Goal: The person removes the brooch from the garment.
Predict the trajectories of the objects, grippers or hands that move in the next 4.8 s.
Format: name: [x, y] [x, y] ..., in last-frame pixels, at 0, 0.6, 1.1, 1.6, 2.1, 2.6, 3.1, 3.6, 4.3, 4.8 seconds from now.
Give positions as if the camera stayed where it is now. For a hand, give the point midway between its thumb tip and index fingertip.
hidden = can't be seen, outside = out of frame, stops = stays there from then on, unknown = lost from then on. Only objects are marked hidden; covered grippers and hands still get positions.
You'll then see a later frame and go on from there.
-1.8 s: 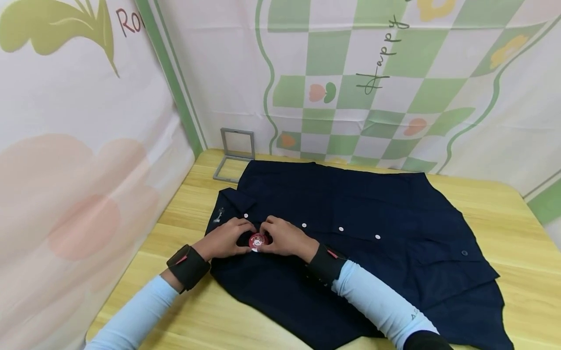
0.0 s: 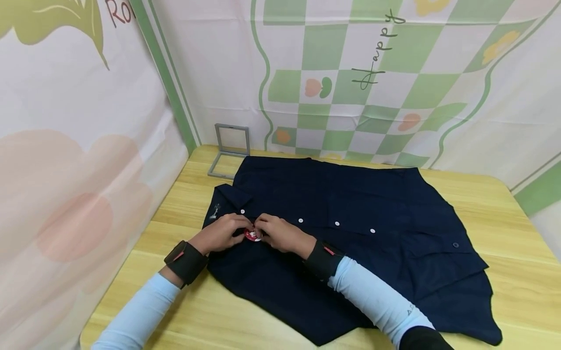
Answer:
right hand: [268, 241] [259, 239] [260, 235] [263, 236] [263, 237] [264, 235] [264, 235] [263, 235] [264, 241] [265, 216]

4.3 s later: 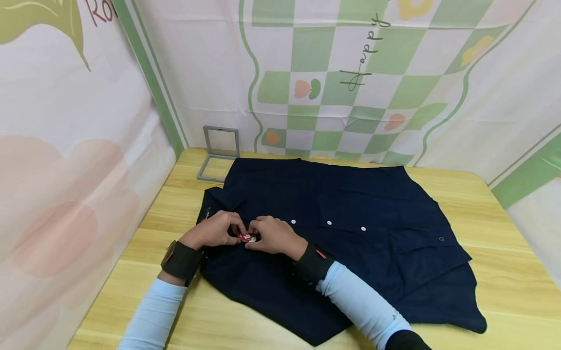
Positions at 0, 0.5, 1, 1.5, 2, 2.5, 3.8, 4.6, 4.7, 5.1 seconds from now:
round red and white brooch: [248, 237] [245, 237] [246, 237] [246, 239] [245, 239] [245, 239] [249, 238] [256, 236] [259, 233] [283, 213]
right hand: [257, 243] [258, 218] [258, 220] [257, 226] [255, 236] [255, 238] [260, 236] [267, 234] [271, 231] [295, 212]

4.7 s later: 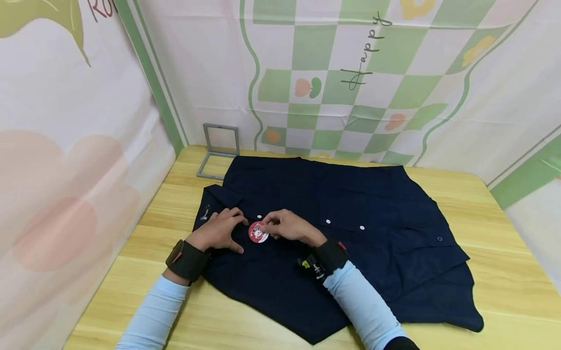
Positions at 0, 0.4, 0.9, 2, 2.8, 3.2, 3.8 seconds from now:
round red and white brooch: [259, 231] [282, 211] [298, 206] [323, 197] [323, 200] stops
left hand: [254, 239] [254, 240] [254, 242] [330, 198] [333, 203] [336, 208] [335, 209]
right hand: [270, 229] [294, 210] [311, 204] [333, 196] stops

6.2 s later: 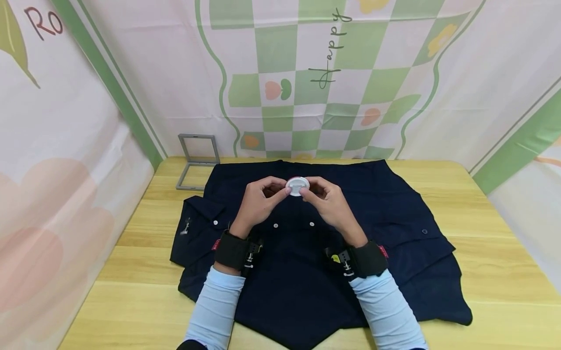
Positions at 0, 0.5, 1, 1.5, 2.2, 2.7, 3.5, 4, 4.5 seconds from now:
round red and white brooch: [297, 186] [299, 187] [300, 188] [301, 187] [297, 190] [278, 200] [286, 206] [287, 202] [285, 196]
left hand: [298, 188] [301, 189] [302, 192] [303, 191] [300, 192] [281, 204] [290, 211] [286, 206] [286, 203]
right hand: [310, 186] [311, 188] [312, 187] [312, 185] [308, 191] [300, 197] [301, 199] [304, 197] [302, 192]

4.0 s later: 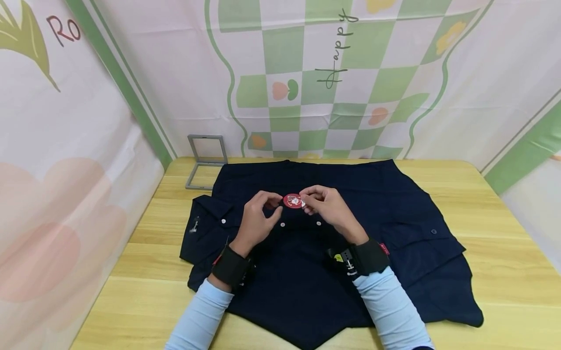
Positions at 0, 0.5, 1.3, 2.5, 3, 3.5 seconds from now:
round red and white brooch: [294, 201] [292, 195] [283, 198] [202, 168] [203, 172] [208, 176]
left hand: [292, 205] [293, 202] [285, 201] [205, 170] [208, 175] [210, 181]
right hand: [311, 196] [308, 191] [300, 194] [256, 226] stops

